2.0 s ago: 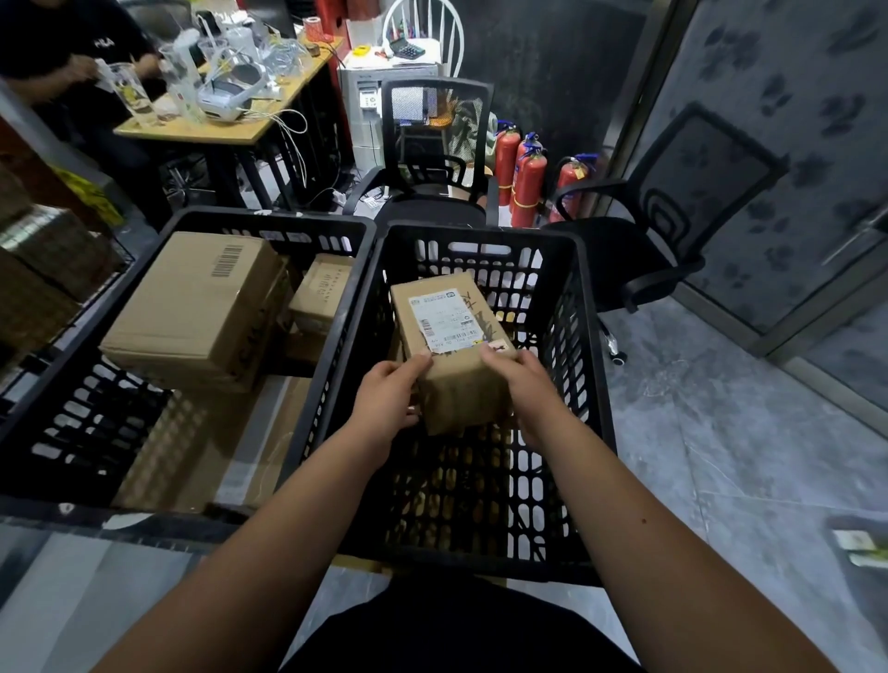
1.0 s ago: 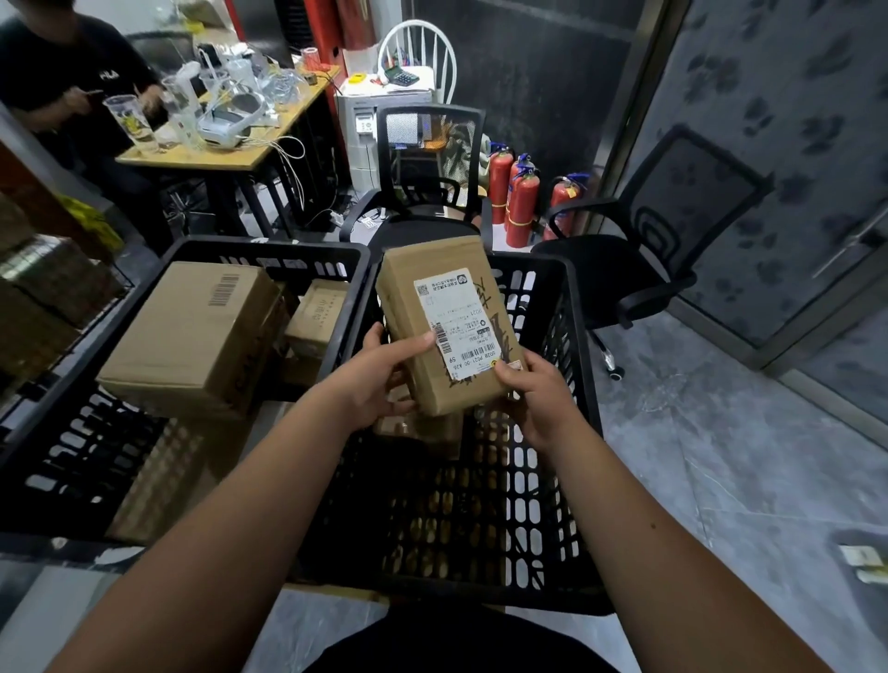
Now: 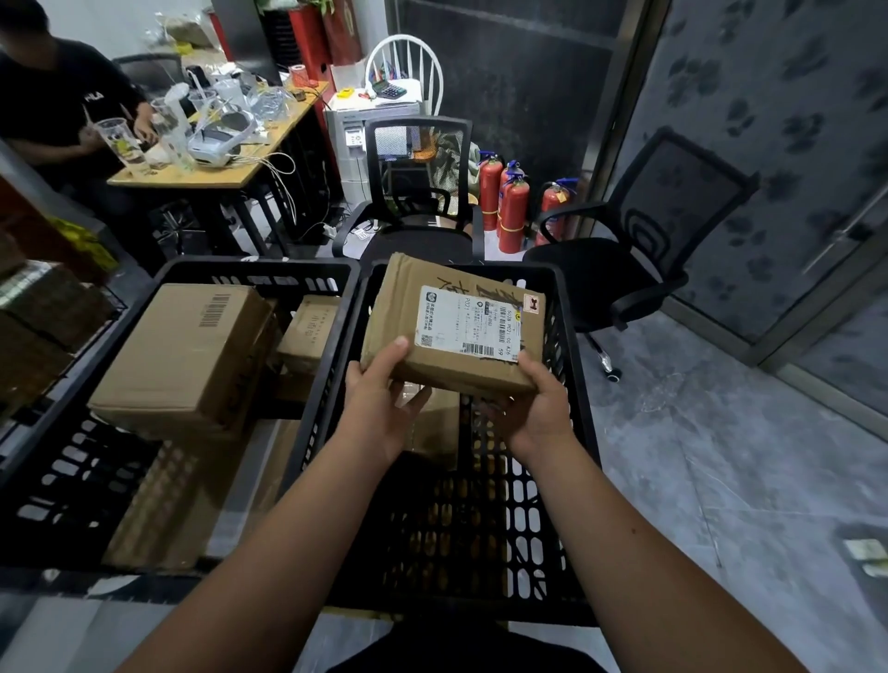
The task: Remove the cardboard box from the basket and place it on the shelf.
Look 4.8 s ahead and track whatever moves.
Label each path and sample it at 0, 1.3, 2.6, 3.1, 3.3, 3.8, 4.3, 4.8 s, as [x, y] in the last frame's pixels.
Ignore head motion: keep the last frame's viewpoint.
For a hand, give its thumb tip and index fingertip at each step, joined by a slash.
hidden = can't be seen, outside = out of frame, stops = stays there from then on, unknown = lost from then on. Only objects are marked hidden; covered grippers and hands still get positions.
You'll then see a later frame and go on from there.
small cardboard box with white label and black handwriting: [455, 326] [461, 363] [290, 307] outside hidden hidden hidden hidden
left hand: [413, 340]/[390, 346] [442, 419]/[414, 360] [261, 411]/[172, 339] outside unknown
right hand: [508, 357]/[497, 355] [499, 347]/[473, 344] [347, 370]/[341, 269] outside unknown

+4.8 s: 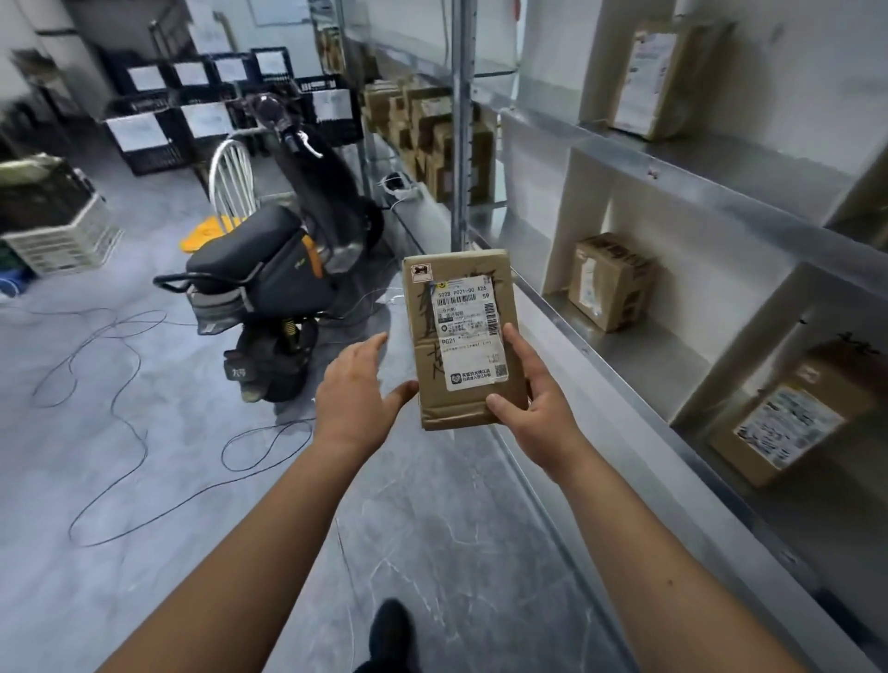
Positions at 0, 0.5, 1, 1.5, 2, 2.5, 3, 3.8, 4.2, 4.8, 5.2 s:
small cardboard box with white label and black handwriting: [465, 339] [409, 256] [421, 224] [467, 203] [480, 197] [493, 199] [500, 200] stops
left hand: [414, 379]/[378, 332] [366, 282]/[347, 247] [383, 239]/[374, 211] [432, 205]/[431, 187] [450, 199]/[457, 185] [459, 203]/[476, 180] [454, 211]/[480, 195] [470, 216]/[485, 204] [457, 219]/[473, 206] [455, 222]/[474, 214] [463, 243]/[483, 240]
right hand: [492, 401]/[504, 326] [417, 298]/[429, 245] [420, 258]/[435, 212] [459, 225]/[494, 193] [471, 215]/[496, 194] [467, 215]/[496, 199] [476, 207]/[499, 204] [482, 210]/[503, 210] [473, 211]/[491, 213] [460, 226]/[485, 226] [465, 262]/[490, 270]

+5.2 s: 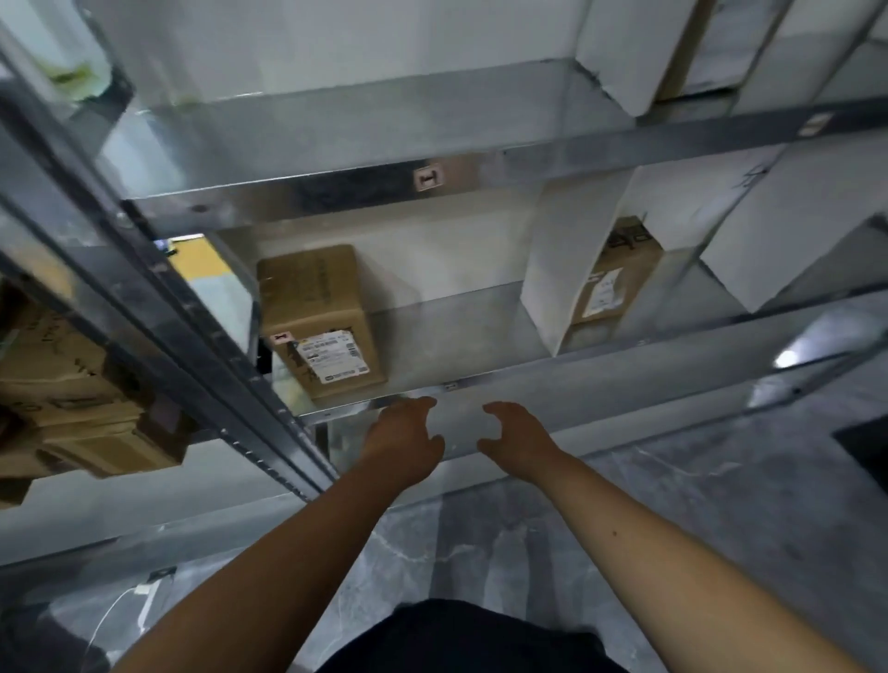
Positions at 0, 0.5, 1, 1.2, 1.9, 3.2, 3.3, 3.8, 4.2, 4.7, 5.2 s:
left hand: [442, 436]/[431, 397] [690, 407]/[680, 369] outside outside outside outside outside outside outside outside outside
right hand: [476, 444]/[490, 408] [740, 433]/[739, 396] outside outside outside outside outside outside outside outside outside

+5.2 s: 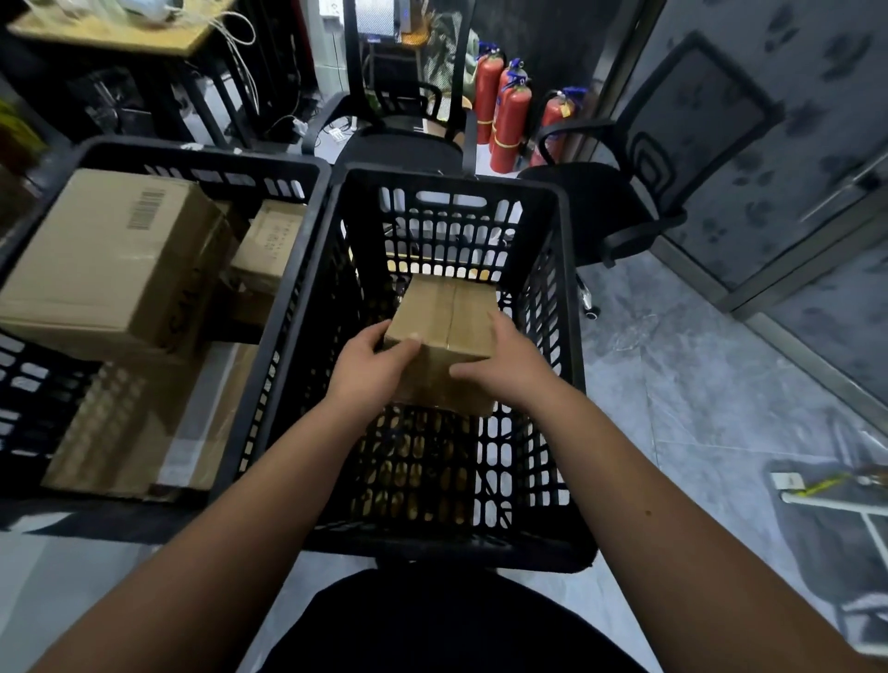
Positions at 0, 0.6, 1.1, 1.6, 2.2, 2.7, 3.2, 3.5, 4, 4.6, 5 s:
long taped cardboard box with label marked 7786: [444, 340] [444, 328] [441, 313] [434, 303] [397, 202] [449, 211] [456, 243] [440, 233] [443, 252] [457, 220] [458, 215]
left hand: [416, 332]/[399, 318] [416, 322]/[400, 300] [433, 326]/[412, 332] [405, 310]/[425, 329] [439, 260]/[448, 254] [426, 251]/[420, 255] [398, 280]/[350, 256] [410, 295]/[406, 296] [421, 322]/[389, 263] [418, 326]/[403, 227] [399, 294]/[389, 209]
right hand: [454, 370]/[490, 304] [461, 329]/[495, 302] [441, 352]/[475, 332] [461, 318]/[482, 312] [474, 268]/[490, 270] [494, 245]/[506, 253] [497, 238]/[503, 229] [467, 265]/[494, 229] [486, 282]/[501, 238] [478, 307]/[509, 211] [480, 304]/[514, 212]

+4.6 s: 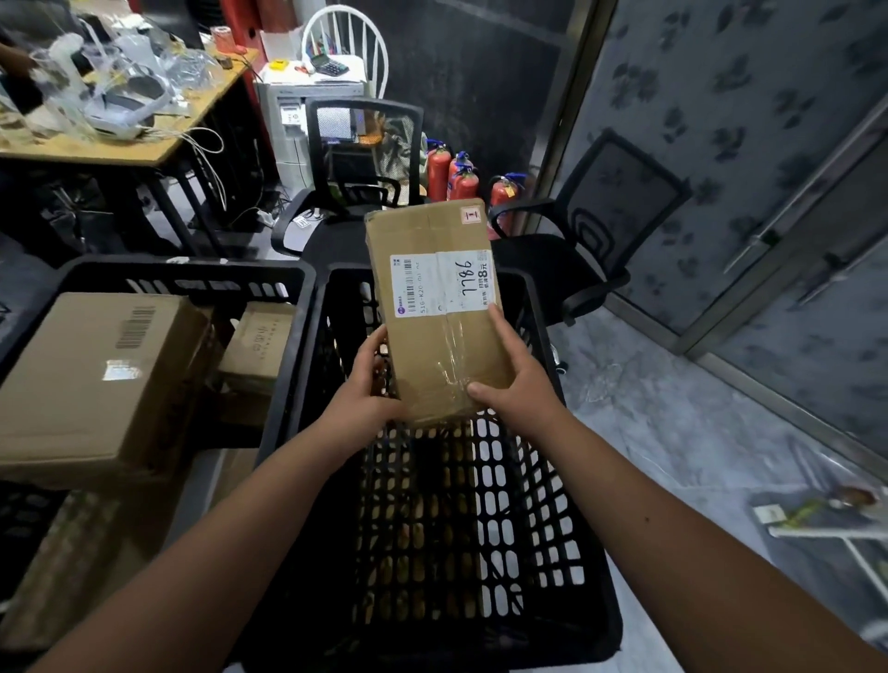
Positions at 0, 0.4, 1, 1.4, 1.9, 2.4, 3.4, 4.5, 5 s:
long taped cardboard box with label marked 7786: [440, 311] [442, 308] [461, 353] [318, 571] hidden hidden hidden hidden hidden
left hand: [416, 417]/[392, 323] [393, 386]/[379, 309] [417, 459]/[347, 391] outside unknown
right hand: [469, 391]/[489, 303] [471, 388]/[494, 303] [499, 431]/[504, 326] [448, 599]/[405, 465] unknown

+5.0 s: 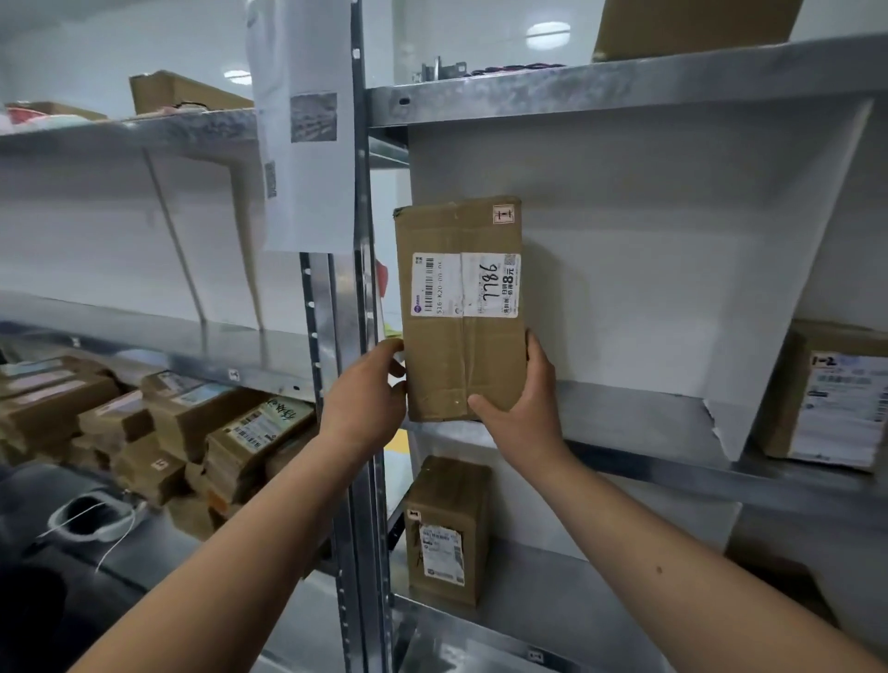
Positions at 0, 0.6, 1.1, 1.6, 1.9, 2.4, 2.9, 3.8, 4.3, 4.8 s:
left hand: [398, 380]/[410, 339] [421, 394]/[420, 342] [439, 392]/[406, 329] [453, 436]/[430, 367] [469, 513]/[455, 454] outside/[687, 619] outside unknown
right hand: [467, 395]/[527, 331] [467, 390]/[519, 336] [469, 380]/[514, 331] [481, 413]/[492, 363] [511, 497]/[500, 457] outside outside unknown

